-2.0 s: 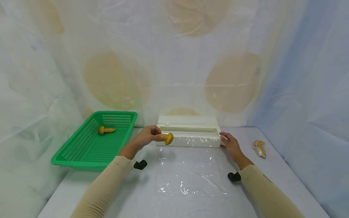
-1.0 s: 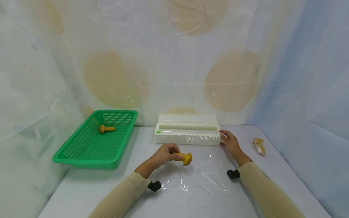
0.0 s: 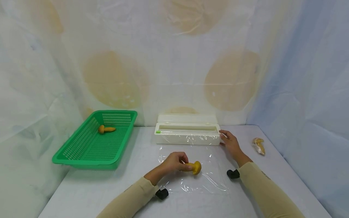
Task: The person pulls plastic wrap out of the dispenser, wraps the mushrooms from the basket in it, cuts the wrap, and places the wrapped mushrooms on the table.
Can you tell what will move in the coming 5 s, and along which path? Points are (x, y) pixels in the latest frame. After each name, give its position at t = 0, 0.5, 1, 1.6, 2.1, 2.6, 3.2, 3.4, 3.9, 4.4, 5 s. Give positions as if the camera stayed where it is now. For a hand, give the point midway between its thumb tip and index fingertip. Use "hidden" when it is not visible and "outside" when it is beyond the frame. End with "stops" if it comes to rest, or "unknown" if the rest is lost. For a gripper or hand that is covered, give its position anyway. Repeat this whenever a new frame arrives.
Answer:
left hand: (192, 166) (191, 170) (188, 170) (178, 171) (172, 181) (167, 195) (162, 193) (163, 189) (162, 190) (166, 187) (166, 174)
right hand: (223, 133) (223, 133) (223, 132) (224, 135) (222, 157) (223, 192) (223, 192) (223, 187) (224, 191) (222, 178) (221, 175)

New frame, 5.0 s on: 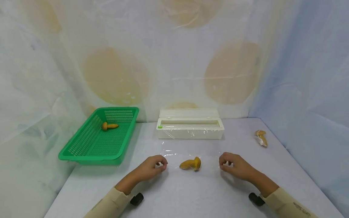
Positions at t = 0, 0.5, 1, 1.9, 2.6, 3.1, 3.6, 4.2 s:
yellow-brown mushroom: (191, 164) (191, 164) (190, 162) (190, 160) (191, 162) (191, 162) (190, 157) (190, 150)
sheet of clear plastic wrap: (192, 159) (192, 157) (191, 157) (190, 156) (190, 156) (190, 156) (189, 153) (189, 148)
left hand: (168, 168) (169, 161) (169, 160) (170, 156) (169, 161) (170, 168) (171, 161) (169, 154)
right hand: (222, 168) (221, 156) (217, 163) (215, 157) (213, 160) (212, 167) (211, 161) (213, 151)

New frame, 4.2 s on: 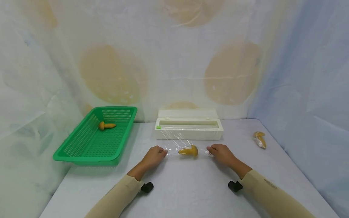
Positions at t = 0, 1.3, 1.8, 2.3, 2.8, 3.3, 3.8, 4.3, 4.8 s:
sheet of clear plastic wrap: (188, 150) (187, 148) (165, 136) stops
left hand: (168, 155) (166, 151) (162, 138) (166, 128) (168, 130) stops
right hand: (212, 152) (216, 146) (208, 137) (194, 132) (186, 133) (174, 132) (164, 129) stops

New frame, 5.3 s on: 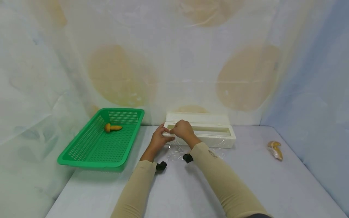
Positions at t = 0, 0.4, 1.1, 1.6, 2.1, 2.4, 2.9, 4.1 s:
sheet of clear plastic wrap: (178, 154) (178, 154) (178, 154) (178, 154) (178, 154) (178, 154) (178, 154) (202, 157)
green sliding cutter tab: (171, 133) (176, 133) (189, 134) (201, 134) (223, 136) (234, 137) stops
left hand: (174, 136) (174, 136) (174, 136) (174, 136) (174, 137) (174, 136) (174, 135) (179, 150)
right hand: (175, 134) (180, 134) (194, 135) (206, 135) (227, 137) (234, 137) (230, 136) (216, 152)

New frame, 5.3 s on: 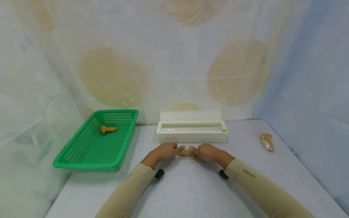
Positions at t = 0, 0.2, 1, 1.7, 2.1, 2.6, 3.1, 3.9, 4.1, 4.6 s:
yellow-brown mushroom: (187, 153) (188, 152) (189, 152) (191, 144) (188, 140) (189, 142) (190, 142) (186, 139) (186, 139) (186, 134)
sheet of clear plastic wrap: (187, 153) (188, 152) (189, 152) (191, 145) (188, 143) (189, 145) (189, 145) (186, 144) (186, 144) (186, 139)
left hand: (183, 152) (182, 154) (187, 154) (194, 151) (193, 146) (194, 147) (193, 148) (189, 145) (188, 146) (189, 139)
right hand: (199, 155) (198, 159) (203, 159) (201, 139) (195, 143) (198, 136) (198, 142) (193, 146) (191, 148) (192, 140)

